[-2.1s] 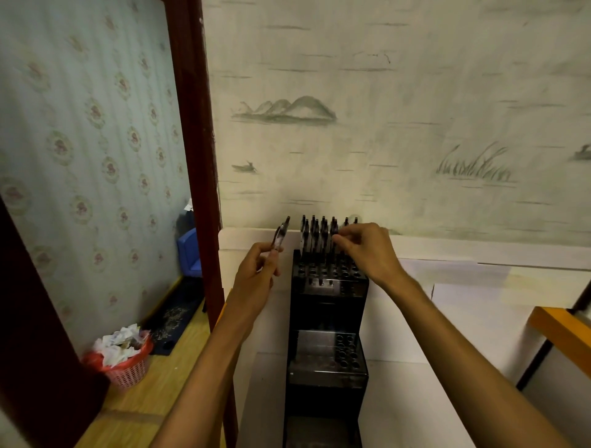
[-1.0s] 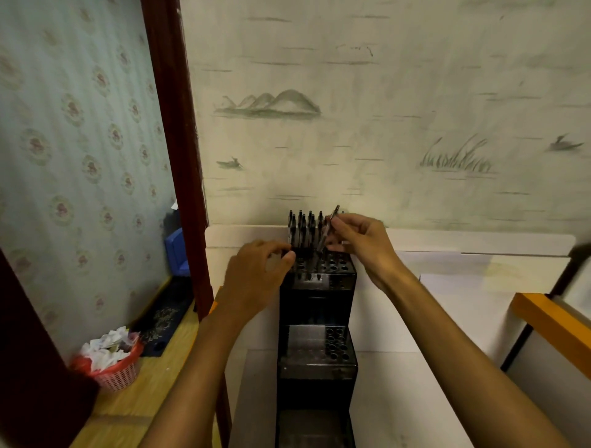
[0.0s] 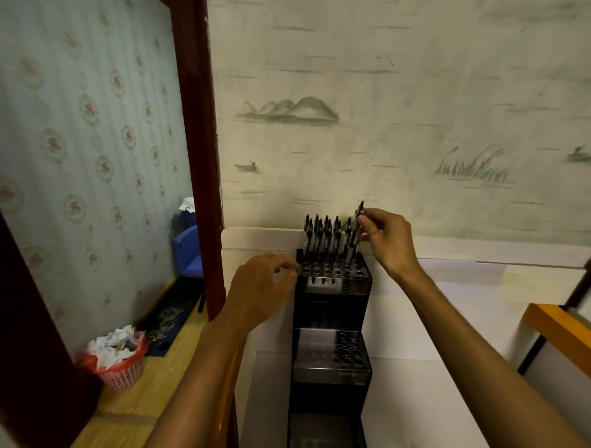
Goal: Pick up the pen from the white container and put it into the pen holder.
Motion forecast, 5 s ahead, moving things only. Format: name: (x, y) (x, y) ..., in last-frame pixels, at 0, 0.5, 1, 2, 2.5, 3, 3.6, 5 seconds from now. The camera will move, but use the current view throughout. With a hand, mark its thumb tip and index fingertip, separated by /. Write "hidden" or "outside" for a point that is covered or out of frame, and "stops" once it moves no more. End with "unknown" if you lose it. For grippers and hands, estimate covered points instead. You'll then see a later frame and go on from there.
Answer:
black gel pen: (356, 227) (356, 243) hidden hidden hidden hidden hidden hidden
left hand: (294, 269)/(298, 265) (293, 276)/(298, 269) (317, 300)/(322, 288) outside outside outside outside outside
right hand: (361, 216)/(356, 211) (352, 237)/(356, 254) (371, 268)/(367, 263) outside outside outside outside outside

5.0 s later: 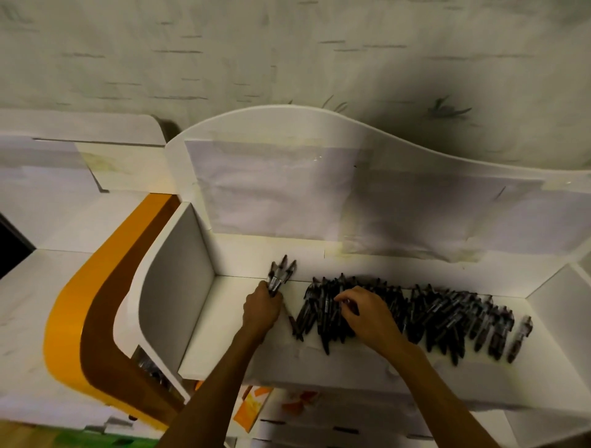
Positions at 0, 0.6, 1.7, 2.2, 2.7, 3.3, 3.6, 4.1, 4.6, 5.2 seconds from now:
bunch of black pens: (279, 277) (277, 291) (263, 283) (274, 277) (227, 232) outside outside outside outside outside
left hand: (281, 291)/(275, 296) (278, 305)/(267, 310) (286, 288)/(273, 299) (286, 285)/(284, 300) (243, 237)/(239, 248) outside outside outside outside outside
right hand: (342, 302)/(334, 298) (339, 301)/(330, 298) (330, 298)/(321, 294) (330, 297)/(321, 292) (272, 259)/(267, 247) (3, 243)/(1, 230) outside outside outside outside

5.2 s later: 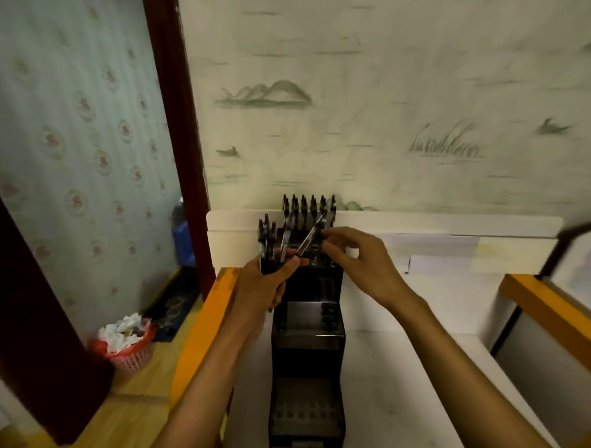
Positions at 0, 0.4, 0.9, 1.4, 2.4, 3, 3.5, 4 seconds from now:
bunch of black pens: (272, 246) (281, 237) (252, 234) (247, 235) (255, 236) (242, 239) (231, 233) (239, 236)
black gel pen: (309, 236) (319, 228) (347, 201) (334, 217) hidden hidden hidden hidden
black gel pen: hidden hidden hidden (271, 225) (285, 236) (303, 195) (287, 206) (285, 222)
left hand: (294, 255)/(300, 255) (301, 252)/(304, 251) (266, 243)/(270, 246) (263, 242)/(268, 240) (273, 242)/(278, 245) (257, 250)/(252, 255) (244, 237)/(249, 243) (247, 245)/(256, 244)
right hand: (325, 243)/(322, 232) (330, 222)/(324, 222) (353, 190)/(352, 187) (337, 205)/(336, 203) (296, 225)/(292, 222) (306, 192)/(307, 186) (286, 198)/(287, 199) (282, 217)/(286, 226)

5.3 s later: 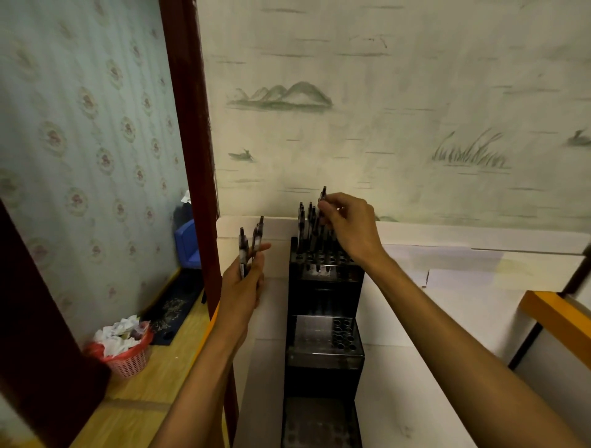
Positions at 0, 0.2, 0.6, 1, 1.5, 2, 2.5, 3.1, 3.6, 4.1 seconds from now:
bunch of black pens: (248, 249) (249, 247) (258, 250) (275, 248) hidden hidden hidden hidden hidden hidden
black gel pen: (319, 216) (318, 220) (314, 233) hidden hidden hidden hidden hidden hidden hidden
black gel pen: hidden hidden (275, 237) (305, 241) (340, 224) (326, 217) (325, 234) hidden hidden hidden
black gel pen: hidden hidden hidden hidden (271, 249) (266, 241) (279, 238) (321, 241) (344, 214) (337, 226)
left hand: (257, 251)/(267, 241) (255, 252)/(267, 246) (272, 256)/(277, 256) (294, 260)/(297, 257) (280, 264)/(279, 266) (267, 255)/(279, 251) (277, 252)/(280, 252) (313, 251)/(320, 244) (297, 262)/(290, 243) (288, 268)/(286, 253)
right hand: (322, 201)/(319, 201) (319, 206)/(317, 212) (312, 225)/(319, 241) (315, 230)/(312, 234) (352, 206)/(345, 210) (329, 204)/(328, 203) (324, 230)/(326, 233) (330, 231)/(325, 230) (351, 204)/(345, 201) (339, 216)/(335, 213)

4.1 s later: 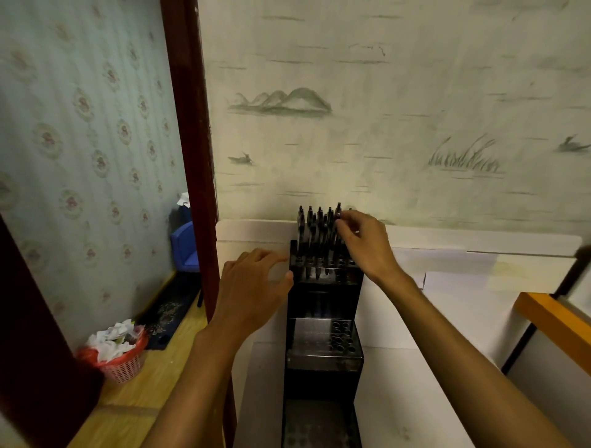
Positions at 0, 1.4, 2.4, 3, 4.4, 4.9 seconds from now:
left hand: (288, 271)/(286, 256) outside/(569, 361) outside outside outside outside
right hand: (338, 219)/(335, 216) outside outside outside outside outside

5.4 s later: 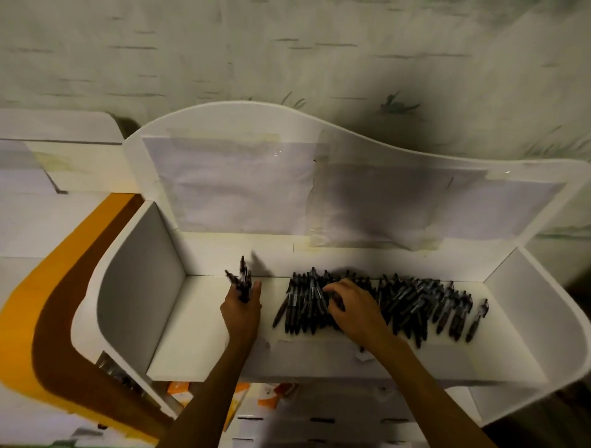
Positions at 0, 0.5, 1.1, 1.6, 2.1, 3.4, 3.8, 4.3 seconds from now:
bunch of black pens: (242, 281) (283, 289) (261, 282) (247, 284) (244, 290) outside outside outside
left hand: (258, 283)/(253, 289) (289, 305)/(273, 305) (257, 301)/(253, 299) (262, 282)/(259, 290) (260, 294)/(255, 302) outside outside outside
right hand: (329, 297)/(323, 287) (332, 289)/(325, 279) (329, 290)/(323, 281) (326, 290)/(320, 281) (318, 288)/(317, 279) outside outside outside

